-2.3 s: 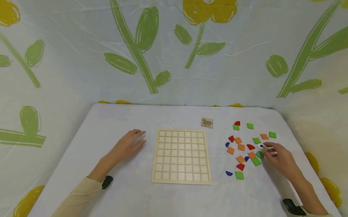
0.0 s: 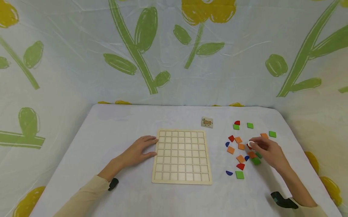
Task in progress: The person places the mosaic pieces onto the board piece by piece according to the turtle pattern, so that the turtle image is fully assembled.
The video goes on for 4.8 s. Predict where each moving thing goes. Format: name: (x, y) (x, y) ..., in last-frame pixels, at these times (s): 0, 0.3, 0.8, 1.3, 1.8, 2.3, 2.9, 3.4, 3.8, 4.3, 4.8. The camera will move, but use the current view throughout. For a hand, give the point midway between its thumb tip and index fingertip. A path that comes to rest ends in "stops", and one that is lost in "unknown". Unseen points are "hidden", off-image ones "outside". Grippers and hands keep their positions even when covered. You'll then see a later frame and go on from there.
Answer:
white round eye piece: (251, 144) (243, 143) (228, 137) (216, 135) (206, 131) (191, 132) (175, 133) (166, 135) (162, 137) stops
right hand: (252, 143) (245, 142) (230, 136) (218, 133) (207, 131) (193, 131) (177, 133) (168, 135) (162, 137) stops

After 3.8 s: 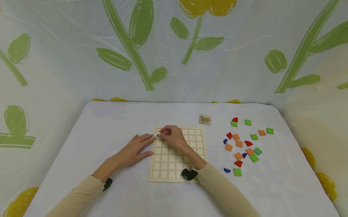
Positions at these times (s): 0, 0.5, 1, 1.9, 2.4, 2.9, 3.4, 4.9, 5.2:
green square tile: (238, 172) (238, 172) (238, 172) (238, 172) (238, 172) hidden hidden (236, 172) (232, 168)
right hand: (160, 135) (159, 136) (159, 136) (175, 137) (191, 138) (208, 145) (221, 154) (238, 174) (234, 169)

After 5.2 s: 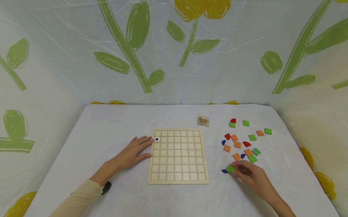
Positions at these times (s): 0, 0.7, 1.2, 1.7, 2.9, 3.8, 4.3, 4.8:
green square tile: (230, 169) (212, 156) (198, 151) (184, 146) (157, 145) stops
right hand: (233, 170) (215, 156) (201, 151) (186, 147) (157, 144) (158, 145) (169, 141) (186, 138)

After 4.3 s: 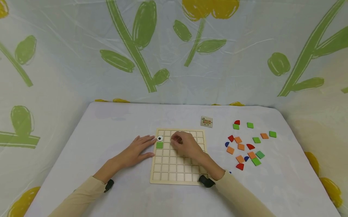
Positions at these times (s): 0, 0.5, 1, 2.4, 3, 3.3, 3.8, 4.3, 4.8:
red quarter-circle tile: (231, 138) (231, 138) hidden (231, 138) (224, 135) (218, 134) (205, 133) (188, 133) (175, 135)
right hand: (172, 141) (189, 139) (210, 134) (232, 138) (225, 135) (219, 133) (206, 132) (189, 131) (175, 134)

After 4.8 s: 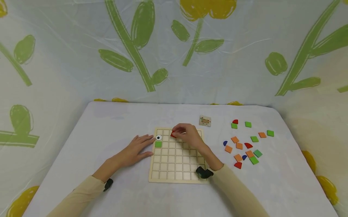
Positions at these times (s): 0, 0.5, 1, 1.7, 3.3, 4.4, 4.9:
red quarter-circle tile: (173, 134) (167, 136) stops
right hand: (173, 133) (166, 135) (164, 137) (165, 137) (200, 143) (241, 148) (254, 158)

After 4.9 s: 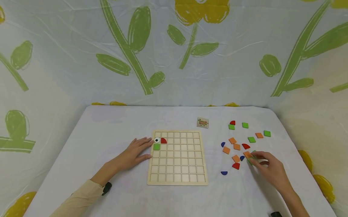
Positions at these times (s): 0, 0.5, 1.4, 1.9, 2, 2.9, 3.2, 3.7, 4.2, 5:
green square tile: (250, 161) (250, 161) (252, 160) (250, 157) (249, 156) (225, 146) (213, 144) (197, 142) (182, 141) (166, 143)
right hand: (252, 158) (255, 163) (256, 163) (255, 158) (253, 157) (227, 147) (216, 145) (199, 143) (184, 142) (168, 143)

